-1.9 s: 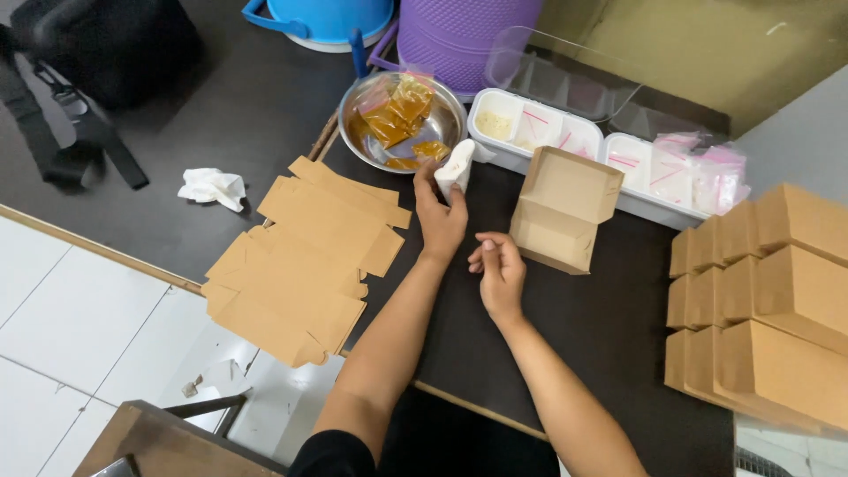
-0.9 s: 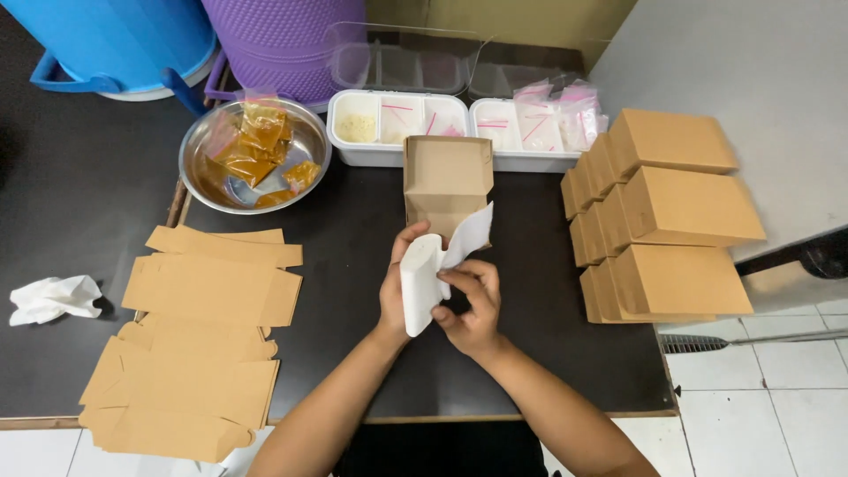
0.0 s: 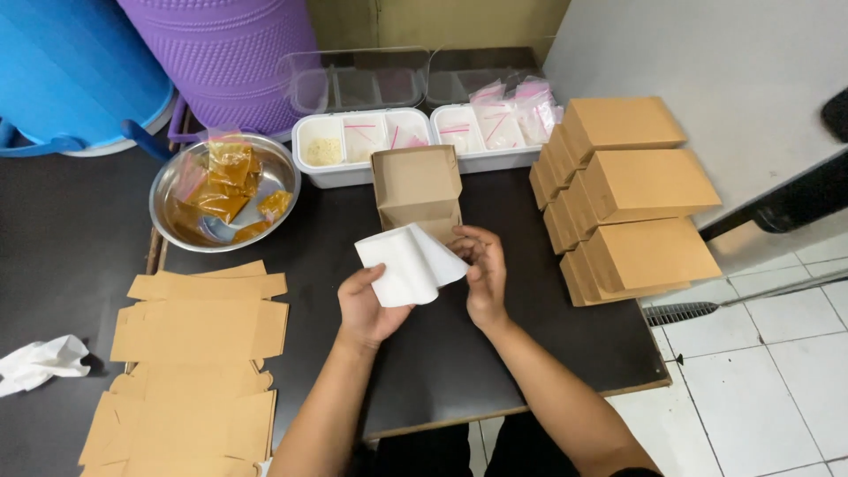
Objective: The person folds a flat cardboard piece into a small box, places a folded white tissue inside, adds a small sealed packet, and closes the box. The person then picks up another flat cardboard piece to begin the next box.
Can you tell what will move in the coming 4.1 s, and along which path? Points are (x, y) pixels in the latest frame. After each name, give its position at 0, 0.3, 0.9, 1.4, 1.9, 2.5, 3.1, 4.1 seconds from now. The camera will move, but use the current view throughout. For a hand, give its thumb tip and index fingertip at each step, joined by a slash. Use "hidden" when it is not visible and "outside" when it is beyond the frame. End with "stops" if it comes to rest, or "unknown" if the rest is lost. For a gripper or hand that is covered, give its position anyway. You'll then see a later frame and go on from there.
white tissue roll: (396, 266) (363, 299) (376, 295) (387, 292) (398, 285) (391, 293) (384, 282) (303, 255)
white tissue sheet: hidden (412, 287) (456, 279) (460, 302) (469, 291) (474, 301) (472, 295) (485, 281)
left hand: (384, 268)/(402, 238) (354, 290)/(387, 261) (358, 283)/(384, 274) (371, 233)/(424, 231) (362, 221)/(436, 234) (408, 293)/(410, 266) (398, 271)/(397, 256) (298, 242)/(264, 226)
right hand: (476, 269)/(466, 226) (466, 270)/(428, 242) (515, 243)/(493, 197) (511, 243)/(512, 197) (452, 266)/(463, 270) (460, 287)/(461, 287) (458, 279)/(465, 286) (477, 249)/(475, 258)

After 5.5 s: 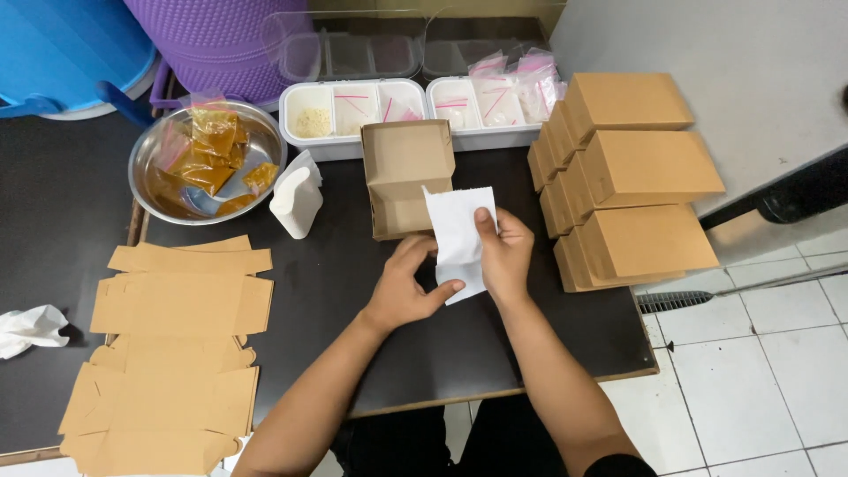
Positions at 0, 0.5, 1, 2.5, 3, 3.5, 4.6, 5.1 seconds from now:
white tissue sheet: (460, 238) (431, 250) (393, 263) (419, 254) (424, 255) (423, 248) (418, 205) (417, 208)
left hand: (462, 283)/(444, 250) (417, 237)/(418, 231) (386, 228)/(391, 212) (392, 223)/(401, 218) (414, 234)/(417, 226) (413, 251)/(414, 238) (386, 213)/(395, 199) (384, 213)/(392, 207)
right hand: (479, 210)/(472, 214) (471, 241)/(471, 238) (421, 257)/(443, 206) (467, 233)/(445, 204) (438, 230)/(437, 218) (442, 241)/(448, 212) (455, 205)/(438, 191) (444, 211)/(434, 199)

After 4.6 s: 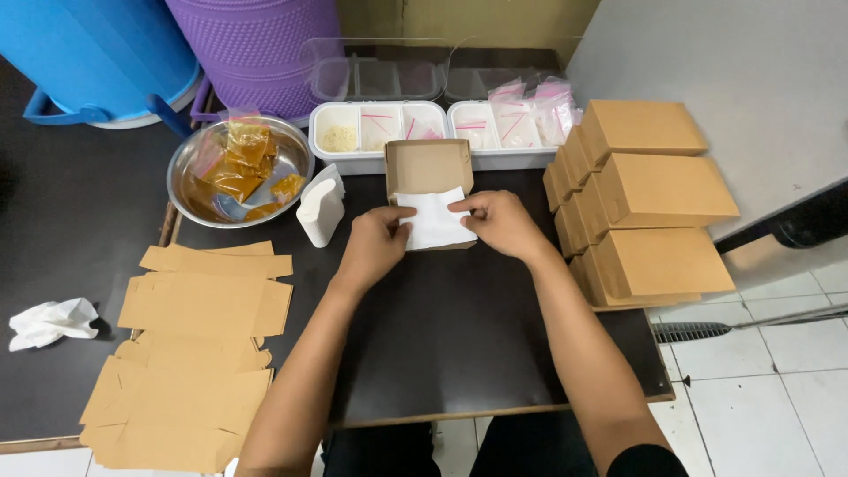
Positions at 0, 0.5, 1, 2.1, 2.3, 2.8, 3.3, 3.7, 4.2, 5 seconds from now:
left hand: (404, 226)/(413, 213) (400, 228)/(408, 222) (403, 225)/(410, 224) (407, 227)/(414, 228) (408, 228)/(416, 231) (406, 223)/(414, 226) (411, 223)/(414, 224) (426, 230)/(419, 222) (337, 339)/(331, 308) (366, 160)/(358, 136)
right hand: (470, 221)/(454, 208) (459, 228)/(450, 216) (458, 226)/(453, 226) (460, 229)/(462, 224) (443, 231)/(449, 223) (457, 231)/(459, 223) (465, 230)/(462, 223) (439, 223)/(436, 208) (392, 322)/(398, 330) (379, 119)/(375, 114)

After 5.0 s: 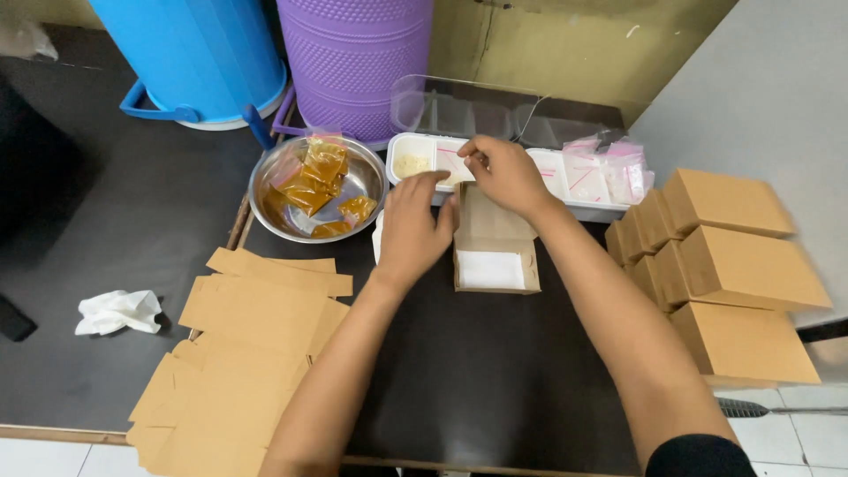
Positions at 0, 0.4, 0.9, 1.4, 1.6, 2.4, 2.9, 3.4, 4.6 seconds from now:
small zip packet of cream powder: (453, 166) (443, 158) (476, 147) (503, 207) (499, 209) (491, 236) (474, 262) (470, 261) (478, 263)
left hand: (455, 200)/(450, 176) (439, 156)/(436, 144) (480, 130)/(485, 127) (495, 186)/(501, 184) (497, 197)/(499, 199) (502, 246)/(489, 218) (471, 257)/(474, 230) (466, 250)/(470, 223) (495, 277)/(490, 265)
right hand: (468, 161)/(464, 156) (451, 151)/(448, 146) (492, 129)/(493, 119) (533, 216)/(533, 203) (536, 219)/(535, 210) (508, 226)/(506, 218) (490, 256)/(483, 249) (482, 254)/(481, 243) (507, 259)/(495, 250)

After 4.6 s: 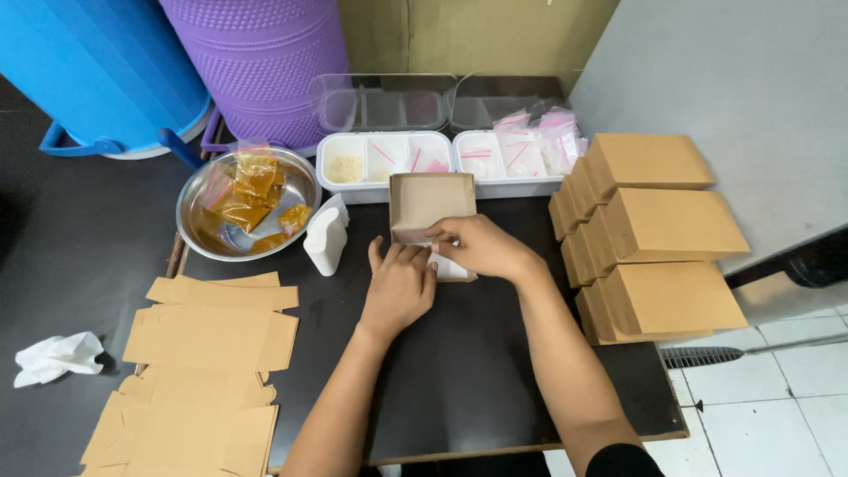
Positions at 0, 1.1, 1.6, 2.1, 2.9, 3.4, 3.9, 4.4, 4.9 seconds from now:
small zip packet of white powder: hidden (471, 160) (472, 167) (441, 246) (448, 247) (442, 259) (434, 249) (437, 249) (425, 255)
left hand: (433, 266)/(430, 253) (465, 148)/(468, 148) (475, 150)/(481, 142) (436, 235)/(433, 229) (431, 253)/(432, 224) (431, 264)/(426, 225) (454, 276)/(445, 271) (461, 289)/(452, 275) (367, 289)/(369, 268)
right hand: (436, 246)/(427, 238) (489, 156)/(484, 151) (491, 147)/(490, 142) (444, 235)/(440, 235) (452, 242)/(447, 234) (445, 253)/(439, 247) (450, 241)/(447, 243) (448, 236)/(449, 240) (389, 238)/(412, 250)

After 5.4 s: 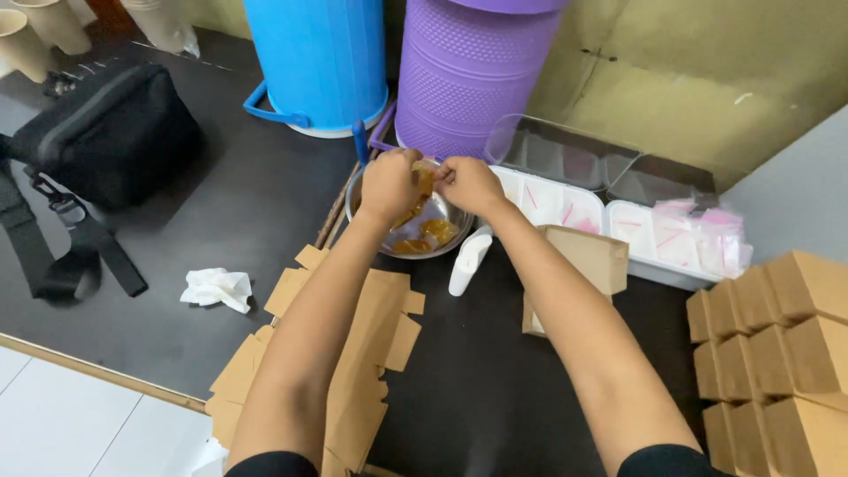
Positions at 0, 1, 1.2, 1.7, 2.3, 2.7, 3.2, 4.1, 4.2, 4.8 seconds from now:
small brown cardboard box: (579, 272) (579, 272) (579, 272) (579, 272) (579, 272) (579, 272) (579, 272) (580, 294) (578, 304) (577, 309)
small packet of orange sauce: (424, 183) (517, 200) (608, 271) (642, 299) (611, 322) (602, 324) (609, 315) (601, 320) (601, 320) hidden
left hand: (416, 173)/(419, 160) (525, 175)/(528, 169) (628, 239)/(626, 227) (635, 288)/(636, 281) (596, 314)/(604, 297) (597, 317)/(604, 300) (612, 324)/(600, 315) (546, 286)/(559, 254) (538, 297)/(556, 268) (580, 334)/(556, 268)
right hand: (431, 188)/(437, 179) (534, 170)/(543, 152) (642, 226)/(636, 226) (652, 278)/(649, 276) (621, 310)/(612, 308) (616, 304)/(613, 308) (629, 289)/(624, 291) (636, 315)/(636, 279) (631, 331)/(631, 295) (609, 344)/(629, 321)

